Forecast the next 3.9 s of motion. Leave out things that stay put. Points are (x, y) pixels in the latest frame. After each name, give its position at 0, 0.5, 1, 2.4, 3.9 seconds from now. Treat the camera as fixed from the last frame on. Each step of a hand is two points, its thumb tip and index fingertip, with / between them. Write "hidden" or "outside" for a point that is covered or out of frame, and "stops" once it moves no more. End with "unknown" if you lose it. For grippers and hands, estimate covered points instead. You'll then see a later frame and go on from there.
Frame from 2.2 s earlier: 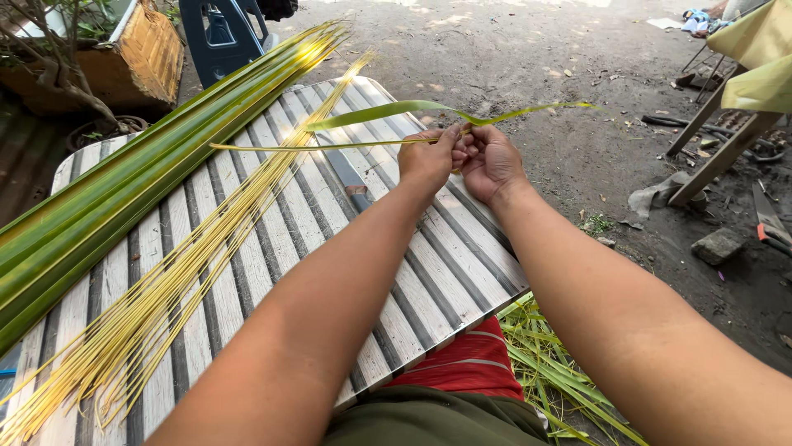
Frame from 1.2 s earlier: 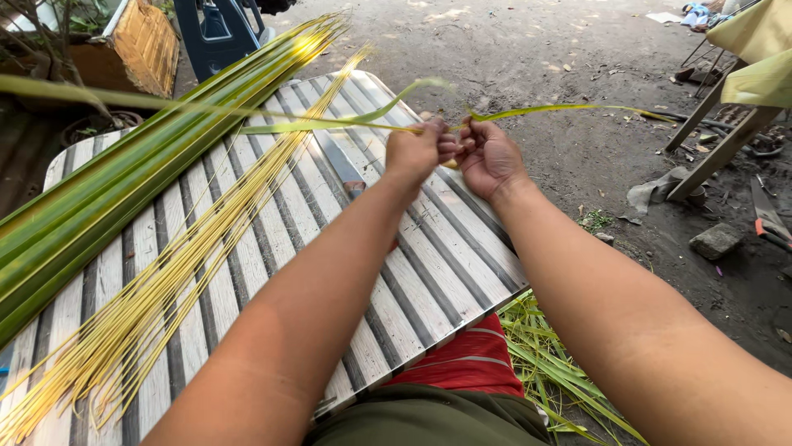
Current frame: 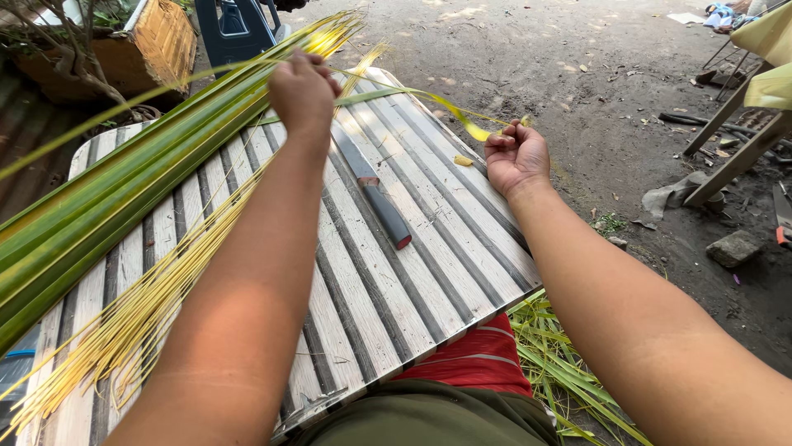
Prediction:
thin palm leaflet midrib: (282, 59) (158, 63) (107, 67) (224, 66) hidden
green palm leaf strip: (402, 90) (368, 94) (368, 94) (368, 94) (439, 41)
left hand: (296, 48)/(322, 66) (120, 64)/(157, 54) (65, 71)/(104, 60) (224, 71)/(250, 65) (416, 136)/(417, 143)
right hand: (519, 125)/(518, 123) (520, 131)/(524, 129) (536, 139)/(518, 130) (469, 133)/(472, 143) (479, 121)/(484, 115)

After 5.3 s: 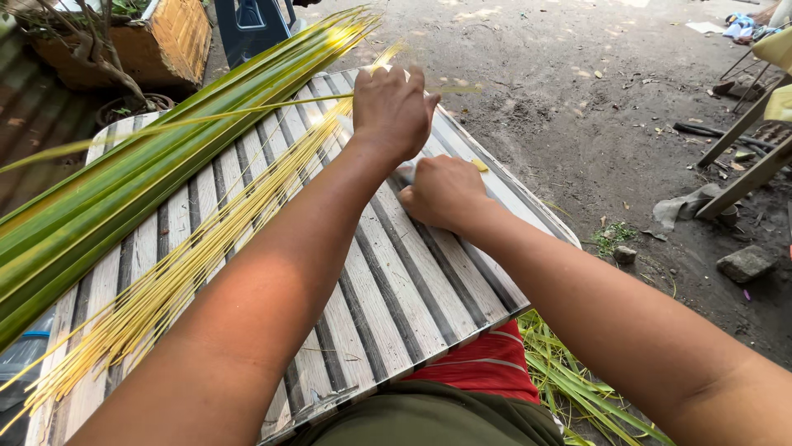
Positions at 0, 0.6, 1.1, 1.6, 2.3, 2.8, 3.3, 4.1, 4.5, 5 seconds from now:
knife with dark handle: (403, 175) (557, 133) (644, 205) (614, 211) (612, 213) (640, 214) (645, 218) (634, 213) (626, 222) (603, 219)
thin palm leaflet midrib: (322, 99) (343, 164) (392, 221) (383, 223) (381, 216) (382, 219) (380, 219) (377, 226) stops
left hand: (427, 89)/(416, 85) (472, 136)/(474, 139) (572, 191)/(572, 188) (597, 194)/(589, 201) (592, 198)/(589, 202) (590, 200)/(590, 205) (590, 200)/(585, 205) (587, 192)/(586, 195) stops
right hand: (413, 194)/(430, 194) (558, 131)/(559, 148) (633, 216)/(629, 219) (614, 220)/(611, 218) (613, 222)/(603, 237) (637, 212)/(626, 229) (630, 230)/(648, 222) (635, 216)/(618, 227) (616, 222)/(608, 241) (599, 221)/(589, 232)

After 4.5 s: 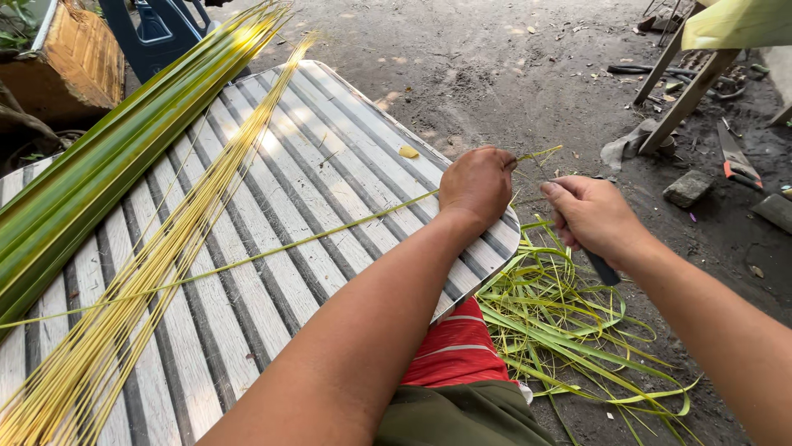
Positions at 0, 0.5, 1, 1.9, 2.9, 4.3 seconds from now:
knife with dark handle: (553, 187) (531, 189) (555, 180) (567, 193) (587, 178) (526, 192)
thin palm leaflet midrib: (309, 238) (306, 239) (306, 238) (308, 237) (505, 86) (598, 79)
left hand: (512, 163)/(514, 165) (509, 164)/(510, 169) (507, 165)/(509, 168) (509, 165)/(511, 170) (534, 156)/(520, 151) (504, 183)/(516, 188)
right hand: (545, 187)/(543, 207) (530, 190)/(524, 202) (546, 183)/(547, 191) (554, 198)/(565, 195) (557, 182)/(554, 191) (528, 199)/(510, 174)

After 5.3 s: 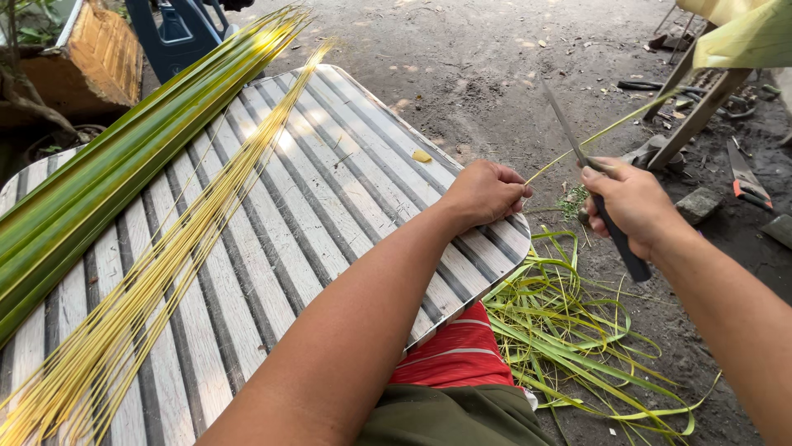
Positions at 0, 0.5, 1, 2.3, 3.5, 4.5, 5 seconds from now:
knife with dark handle: (589, 177) (583, 187) (560, 194) (540, 186) (548, 211) (542, 199) (548, 208)
thin palm leaflet midrib: (619, 123) (632, 126) (639, 125) (574, 114) (616, 126) (618, 127) (608, 116)
left hand: (527, 192)/(529, 198) (530, 194)/(533, 199) (523, 192)/(529, 198) (538, 184)/(539, 203) (516, 189)/(518, 190) (501, 188)/(506, 203) (499, 185)/(506, 199)
right hand: (582, 171)/(575, 166) (572, 175)/(564, 169) (559, 189)/(549, 173) (535, 192)/(530, 182) (545, 192)/(532, 184) (546, 192)/(531, 180) (546, 198)/(524, 178)

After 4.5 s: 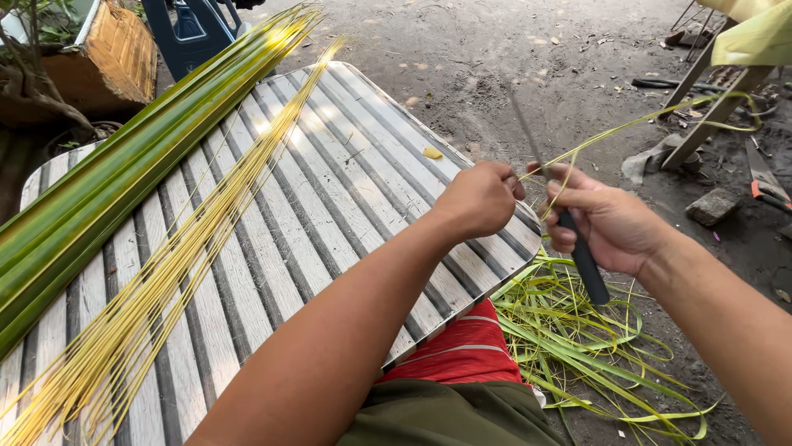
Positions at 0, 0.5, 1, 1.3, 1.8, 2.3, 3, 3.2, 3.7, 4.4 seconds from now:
knife with dark handle: (553, 196) (558, 205) (596, 183) (584, 192) (600, 164) (594, 182) (610, 183) (604, 191) (614, 176) (597, 173)
thin palm leaflet midrib: (631, 123) (621, 112) (607, 134) (620, 130) (625, 132) (572, 156) (569, 153) (571, 149) (580, 152) (591, 151)
left hand: (511, 184)/(516, 200) (509, 181)/(516, 196) (492, 189)/(500, 212) (484, 191)/(493, 216) (466, 199)/(466, 202) (517, 179)/(519, 189) (514, 178)/(516, 180) (516, 180)/(520, 184) (509, 184)/(513, 190) (504, 182)/(495, 187)
right hand: (557, 188)/(542, 177) (557, 195)/(534, 175) (591, 162)/(577, 156) (579, 170)/(572, 165) (598, 160)/(593, 151) (585, 162)/(583, 159) (603, 157)/(606, 156) (596, 167)/(593, 161) (612, 152)/(597, 149) (595, 169)/(587, 161)

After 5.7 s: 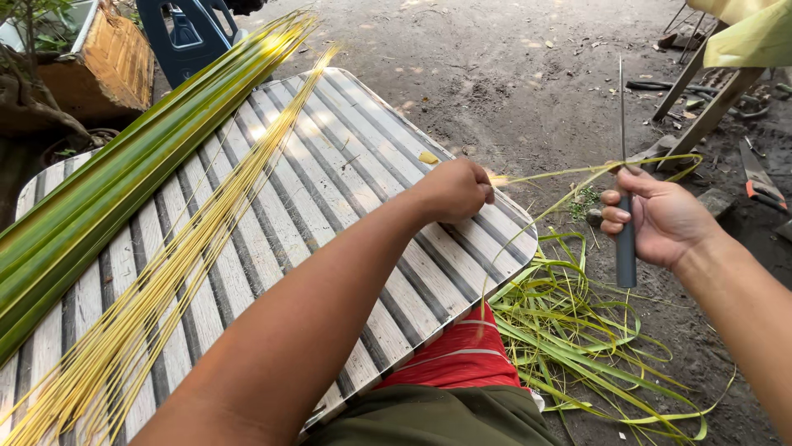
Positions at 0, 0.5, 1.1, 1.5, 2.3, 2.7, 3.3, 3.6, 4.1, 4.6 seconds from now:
knife with dark handle: (624, 177) (583, 202) (628, 170) (608, 177) (592, 203) (607, 188) (613, 172) (576, 187) (628, 179) (608, 184)
thin palm leaflet midrib: (594, 168) (577, 160) (560, 156) (558, 167) (542, 163) (541, 168) (513, 156) (524, 166) (497, 162) (542, 165)
left hand: (487, 189)/(490, 199) (533, 176)/(532, 175) (497, 173)/(494, 174) (521, 176)/(512, 187) (519, 175)/(520, 173) (510, 180)/(510, 181) (463, 175)/(465, 183) (473, 183)/(476, 194) (439, 187)/(439, 198) (527, 167)/(521, 183)
right hand: (622, 173)/(623, 175) (581, 180)/(562, 170) (630, 152)/(621, 157) (608, 162)/(592, 155) (593, 187)/(567, 176) (604, 165)/(605, 168) (618, 169)/(586, 163) (578, 177)/(559, 163) (630, 160)/(612, 151) (606, 164)/(585, 152)

